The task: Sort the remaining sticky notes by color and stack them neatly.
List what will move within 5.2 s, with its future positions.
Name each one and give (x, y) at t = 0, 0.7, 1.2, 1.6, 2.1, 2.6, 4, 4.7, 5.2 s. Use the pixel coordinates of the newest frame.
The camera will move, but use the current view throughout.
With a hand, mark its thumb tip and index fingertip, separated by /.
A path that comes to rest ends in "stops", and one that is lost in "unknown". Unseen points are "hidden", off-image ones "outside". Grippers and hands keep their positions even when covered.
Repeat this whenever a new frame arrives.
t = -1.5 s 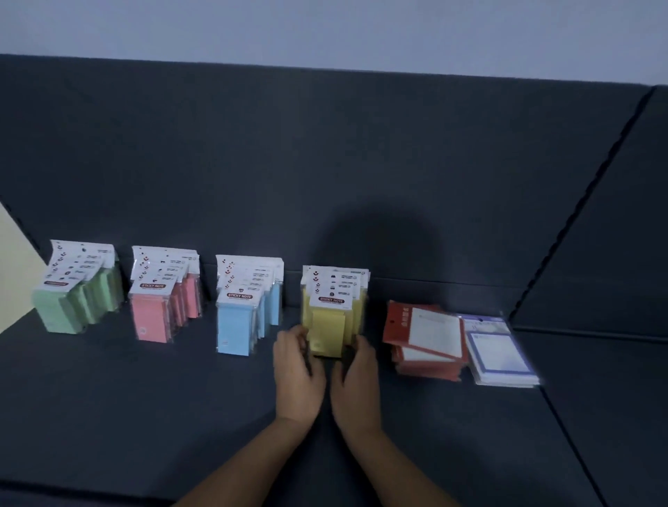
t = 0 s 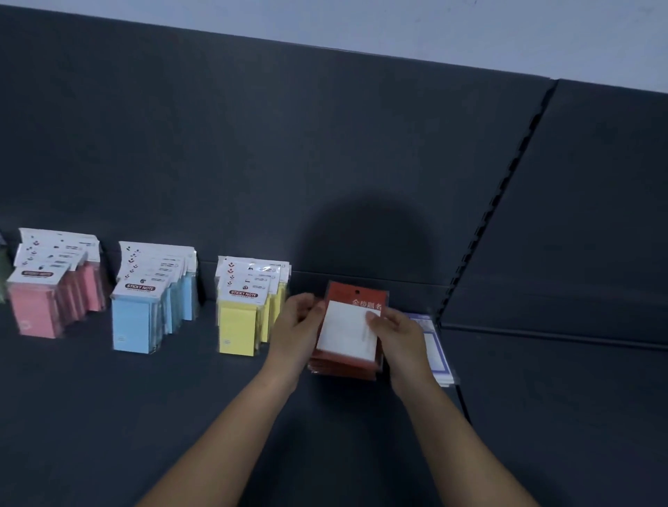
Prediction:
stack of red sticky note packs: (350, 330) (334, 342) (326, 371) (326, 377) (324, 388) (327, 361) (333, 299) stops
stack of purple sticky note packs: (435, 351) (435, 351) (435, 351) (435, 351) (435, 351) (435, 351) (435, 351) (417, 348) (417, 358)
left hand: (322, 300)/(321, 296) (335, 337)/(336, 333) (334, 410)/(321, 353) (340, 421)/(309, 330) (319, 430)/(318, 369) (317, 405)/(304, 341) (328, 321)/(301, 286) (392, 368)/(385, 341) (412, 376)/(405, 357)
right hand: (367, 317)/(363, 314) (339, 340)/(348, 320) (325, 406)/(348, 344) (319, 419)/(361, 330) (319, 425)/(336, 367) (320, 407)/(339, 355) (325, 325)/(360, 294) (432, 352)/(454, 338) (420, 382)/(443, 359)

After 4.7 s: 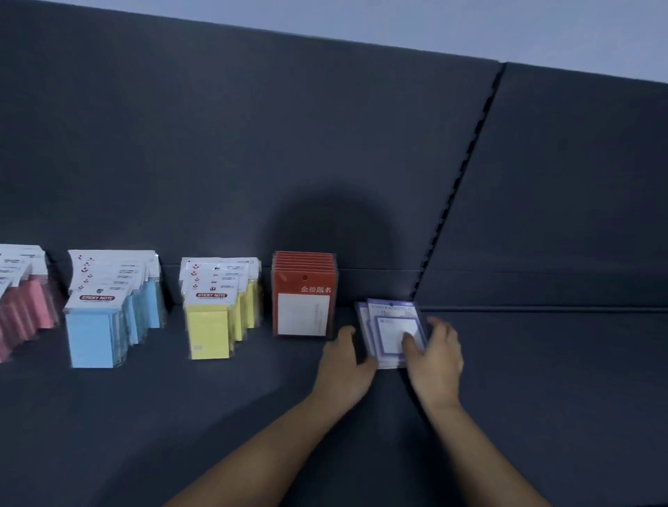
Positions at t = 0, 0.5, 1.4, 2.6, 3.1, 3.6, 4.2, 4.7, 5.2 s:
stack of purple sticky note packs: (392, 332) (394, 343) (296, 380) (378, 312) (379, 289) stops
left hand: (370, 354)/(361, 328) (389, 360)/(381, 342) (289, 399)/(270, 345) (360, 339)/(350, 309) (366, 321)/(341, 288) (370, 311)/(337, 282) (367, 326)/(337, 289) (306, 344)/(306, 321) (297, 330)/(282, 303)
right hand: (407, 334)/(426, 319) (396, 364)/(417, 341) (291, 406)/(306, 352) (375, 337)/(395, 309) (376, 309)/(392, 284) (376, 311)/(394, 285) (379, 310)/(403, 285) (323, 338)/(325, 308) (319, 329)/(327, 304)

